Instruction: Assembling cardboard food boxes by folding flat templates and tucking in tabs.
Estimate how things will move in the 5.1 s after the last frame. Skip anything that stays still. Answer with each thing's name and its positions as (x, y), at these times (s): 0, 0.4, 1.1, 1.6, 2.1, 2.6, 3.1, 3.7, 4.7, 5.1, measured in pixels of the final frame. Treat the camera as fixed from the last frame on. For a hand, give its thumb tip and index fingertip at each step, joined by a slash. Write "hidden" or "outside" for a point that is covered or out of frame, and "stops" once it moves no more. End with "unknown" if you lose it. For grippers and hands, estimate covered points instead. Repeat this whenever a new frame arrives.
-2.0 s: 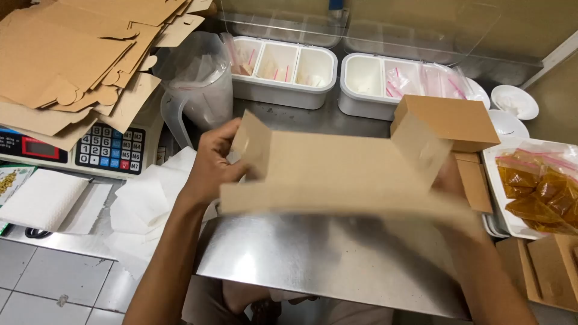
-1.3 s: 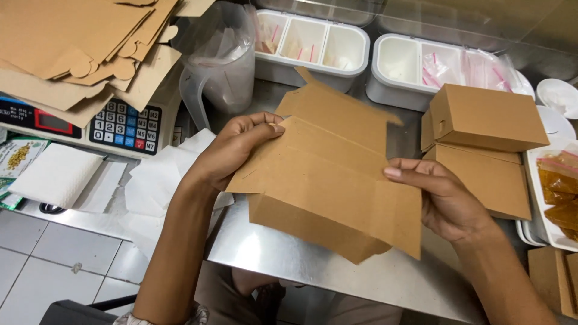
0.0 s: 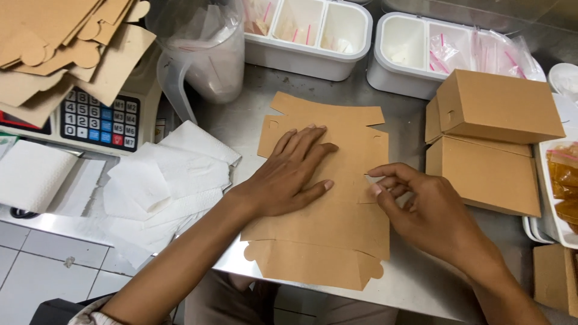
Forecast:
left hand: (331, 182)/(334, 151) (331, 184)/(341, 159) (337, 201)/(349, 172) (342, 205)/(348, 192) (339, 201)/(343, 189) (339, 202)/(345, 192) (340, 202)/(347, 193) (340, 203)/(346, 192) (338, 204)/(342, 192) (296, 139)/(296, 140)
right hand: (377, 191)/(369, 179) (385, 199)/(376, 172) (378, 200)/(362, 163) (360, 186)/(354, 159) (349, 198)/(345, 154) (356, 180)/(349, 151) (359, 174)/(351, 152) (351, 198)/(345, 151) (356, 183)/(348, 153) (365, 176)/(345, 163)

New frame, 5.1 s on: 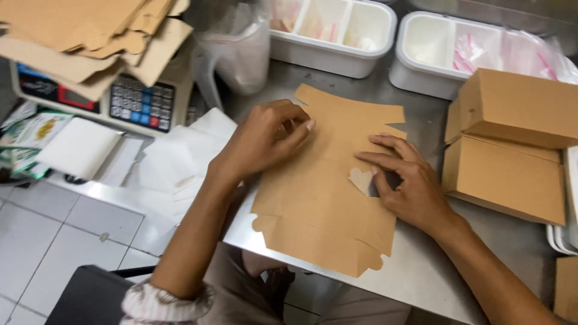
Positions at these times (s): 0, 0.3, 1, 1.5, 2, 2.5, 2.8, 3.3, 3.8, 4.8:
left hand: (309, 127)/(310, 129) (295, 143)/(287, 153) (298, 165)/(288, 158) (287, 180)/(286, 167) (311, 169)/(311, 152) (309, 180)/(314, 155) (304, 160)/(307, 144) (304, 184)/(310, 148) (305, 187)/(311, 149) (305, 185)/(313, 153)
right hand: (376, 169)/(357, 155) (383, 169)/(364, 158) (390, 179)/(352, 155) (386, 173)/(351, 155) (388, 177)/(345, 145) (338, 191)/(317, 170) stops

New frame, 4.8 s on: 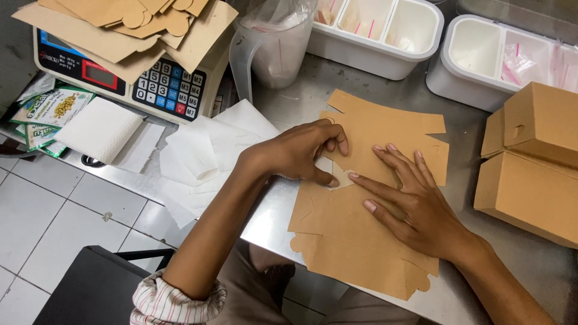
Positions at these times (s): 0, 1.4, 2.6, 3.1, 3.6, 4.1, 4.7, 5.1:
flat brown cardboard box template: (367, 191) (367, 193) (368, 192) (368, 192) (377, 195) (415, 170) (355, 180) (353, 186)
left hand: (332, 188)/(343, 156) (334, 180)/(341, 154) (334, 179)/(342, 156) (334, 174)/(343, 155) (331, 185)/(341, 179) (346, 101)/(341, 88) (325, 148)/(321, 141) (354, 190)/(329, 158)
right hand: (370, 202)/(351, 175) (359, 215)/(338, 188) (359, 214)/(341, 189) (359, 215)/(343, 189) (428, 203)/(414, 195) (493, 194)/(498, 172) (403, 179)/(416, 171) (394, 195)/(386, 194)

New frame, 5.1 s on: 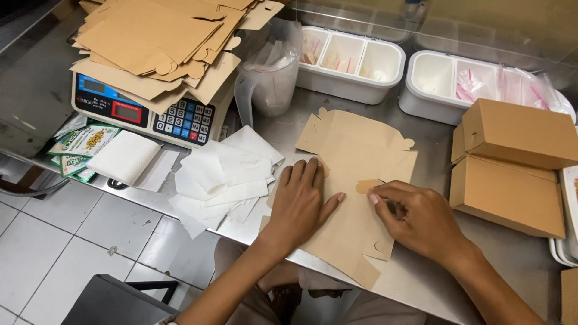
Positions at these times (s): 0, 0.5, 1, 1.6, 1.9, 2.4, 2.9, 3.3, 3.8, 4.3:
flat brown cardboard box template: (341, 191) (342, 192) (339, 207) (334, 219) (330, 221) (336, 217) (332, 217) stops
left hand: (342, 194)/(319, 170) (365, 231)/(353, 181) (360, 255)/(355, 210) (363, 248)/(355, 203) (354, 198)/(362, 185) (358, 188)/(361, 183) stops
right hand: (376, 195)/(369, 196) (410, 182)/(405, 158) (397, 191)/(413, 156) (396, 187)/(394, 158) (394, 188)/(383, 160) (372, 205)/(383, 149) (382, 182)/(387, 147) (385, 178)/(388, 149) (371, 210)/(376, 153) (375, 194)/(380, 151)

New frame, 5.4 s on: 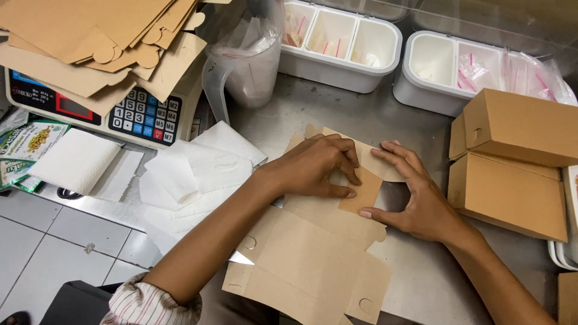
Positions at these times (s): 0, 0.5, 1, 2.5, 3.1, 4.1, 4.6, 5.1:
flat brown cardboard box template: (322, 226) (321, 226) (322, 227) (349, 244) (361, 248) stops
left hand: (349, 194)/(357, 186) (348, 194)/(358, 186) (348, 197)/(356, 186) (350, 163)/(338, 168) (338, 185)/(342, 176) (334, 212)/(344, 173) (342, 179)/(345, 167) (343, 189)/(347, 167)
right hand: (362, 215)/(371, 151) (368, 200)/(372, 150) (382, 177)/(376, 152) (355, 170)/(346, 158) (361, 181)/(350, 153) (362, 184)/(351, 146) stops

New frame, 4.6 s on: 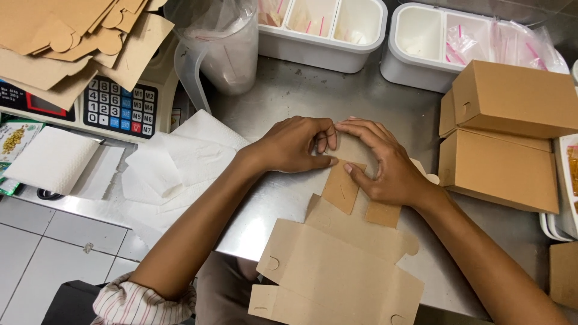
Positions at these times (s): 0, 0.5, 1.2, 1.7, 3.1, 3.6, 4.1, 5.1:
flat brown cardboard box template: (350, 235) (350, 235) (349, 231) (349, 233) (350, 234) (350, 238) (351, 252) (402, 200)
left hand: (328, 162)/(331, 150) (330, 172)/(333, 150) (324, 190)/(335, 150) (330, 162)/(332, 146) (330, 163)/(332, 150) (334, 155)/(326, 155) (353, 191)/(334, 175) (272, 209)/(291, 206)
right hand: (349, 165)/(336, 128) (349, 166)/(337, 127) (348, 166)/(337, 127) (349, 166)/(338, 126) (350, 165)/(338, 127) (379, 142)/(367, 132) (396, 197)/(431, 220) (484, 216)/(485, 163)

